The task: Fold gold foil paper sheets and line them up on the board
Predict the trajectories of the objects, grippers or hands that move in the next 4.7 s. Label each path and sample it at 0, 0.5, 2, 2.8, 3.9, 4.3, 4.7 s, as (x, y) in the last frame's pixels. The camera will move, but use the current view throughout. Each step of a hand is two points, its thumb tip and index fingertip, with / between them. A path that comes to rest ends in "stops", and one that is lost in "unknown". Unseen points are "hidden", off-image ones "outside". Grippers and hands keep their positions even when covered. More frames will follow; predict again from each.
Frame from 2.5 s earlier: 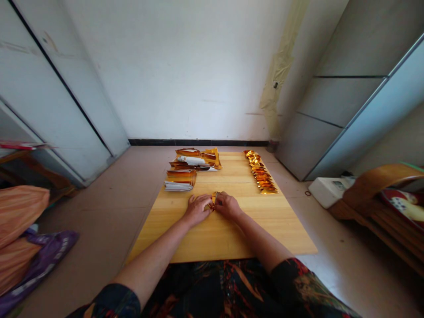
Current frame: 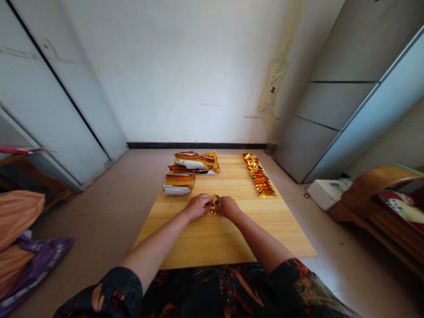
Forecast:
right hand: (214, 208)/(215, 206) (219, 209)/(218, 202) (220, 211)/(223, 213) (222, 214)/(222, 204) (220, 210)/(221, 210) (219, 209)/(222, 211) (217, 212)/(218, 212)

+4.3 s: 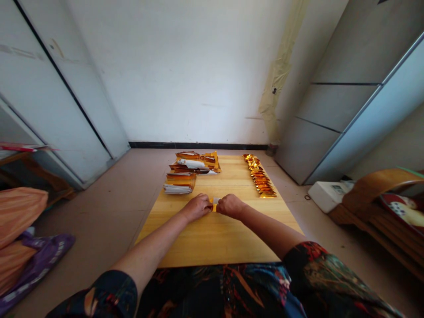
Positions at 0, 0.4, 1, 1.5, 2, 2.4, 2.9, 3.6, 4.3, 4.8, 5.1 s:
gold foil paper sheet: (215, 205) (215, 204) (215, 203) (217, 203) (217, 202) (217, 202) (218, 202) (219, 202) (219, 203) (222, 203) (224, 203)
left hand: (211, 209)/(213, 210) (211, 209)/(213, 208) (210, 206)/(211, 208) (208, 205)/(212, 206) (210, 201)/(212, 203) (211, 201)/(213, 200) (213, 200)/(213, 200) (213, 201)/(213, 199) (215, 205)/(218, 206) (218, 210)/(221, 209) (219, 211)/(223, 208)
right hand: (220, 209)/(222, 211) (217, 212)/(219, 212) (218, 211)/(218, 211) (223, 204)/(223, 207) (225, 203)/(225, 205) (225, 202)/(226, 204) (227, 201)/(227, 203) (228, 201)/(228, 200) (228, 204)/(223, 206) (230, 201)/(226, 201) (232, 202)/(228, 200)

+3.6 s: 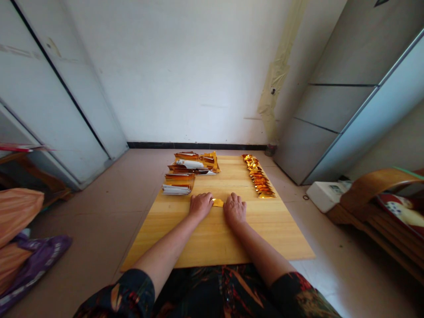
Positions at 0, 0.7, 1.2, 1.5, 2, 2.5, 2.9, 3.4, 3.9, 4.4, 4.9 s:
left hand: (212, 201)/(212, 200) (214, 206)/(217, 206) (217, 210)/(220, 209) (218, 211)/(222, 208) (217, 210)/(221, 208) (217, 208)/(222, 206) (216, 207)/(220, 206) (216, 208)/(221, 206) (217, 208)/(221, 208) (215, 208)/(219, 210) (209, 213)/(215, 214)
right hand: (227, 201)/(227, 200) (227, 204)/(222, 206) (229, 202)/(225, 202) (231, 202)/(227, 201) (227, 202)/(225, 202) (224, 205)/(221, 203) (224, 206)/(224, 207) (225, 205)/(225, 208) (226, 207)/(226, 210) (224, 206)/(222, 207) (221, 207)/(222, 205)

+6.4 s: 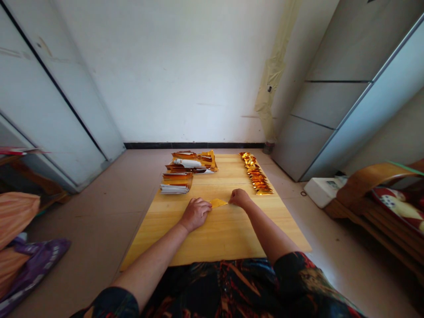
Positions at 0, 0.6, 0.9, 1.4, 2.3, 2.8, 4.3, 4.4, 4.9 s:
left hand: (206, 211)/(212, 213) (211, 205)/(209, 207) (211, 207)/(208, 207) (204, 209)/(206, 208) (208, 205)/(212, 204) (208, 201)/(210, 203) stops
right hand: (231, 203)/(231, 201) (219, 204)/(215, 204) (219, 204)/(215, 203) (219, 204)/(216, 204) (219, 204)/(218, 201) (218, 203)/(216, 201) (215, 198)/(215, 200) stops

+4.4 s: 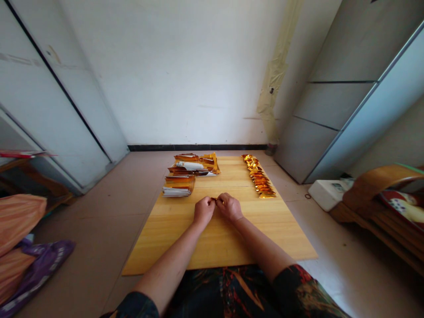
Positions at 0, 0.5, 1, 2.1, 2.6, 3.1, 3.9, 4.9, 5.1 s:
gold foil paper sheet: (215, 201) (215, 202) (215, 199) (214, 200) (216, 202) (219, 200) (271, 203) (269, 198) (268, 198)
left hand: (213, 200)/(213, 206) (211, 202)/(212, 206) (216, 204)/(216, 209) (214, 203)/(213, 208) (216, 205)/(215, 208) (218, 206)/(216, 211) (216, 208)/(216, 212) stops
right hand: (218, 200)/(218, 203) (220, 199)/(220, 203) (218, 197)/(218, 201) (221, 202)/(222, 206) (221, 200)/(221, 204) (223, 200)/(223, 203) (277, 202)/(276, 205) (276, 197)/(275, 198) (275, 198)/(274, 198)

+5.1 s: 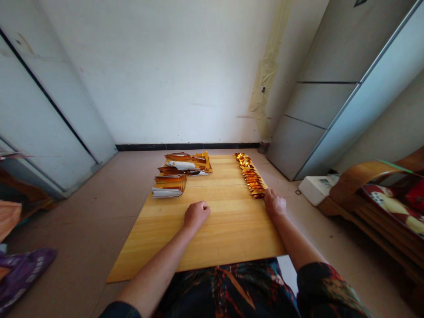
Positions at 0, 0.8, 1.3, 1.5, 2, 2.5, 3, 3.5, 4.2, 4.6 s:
gold foil paper sheet: hidden (173, 193) (173, 182) (174, 175) (208, 194) (215, 211) (214, 213) (214, 214) (213, 206) (213, 204)
left hand: (207, 208)/(207, 212) (166, 192)/(168, 196) (166, 182)/(168, 185) (171, 174)/(171, 175) (199, 197)/(197, 194) (212, 224)/(205, 230) (207, 228)/(211, 211) (211, 224)/(214, 207) (210, 218)/(211, 211) (207, 205)/(209, 204)
right hand: (266, 195)/(266, 195) (225, 207)/(224, 210) (215, 211)/(215, 213) (216, 208)/(214, 211) (217, 192)/(215, 188) (220, 202)/(216, 189) (219, 204)/(214, 190) (218, 227)/(214, 210) (217, 212)/(216, 210) (220, 202)/(218, 201)

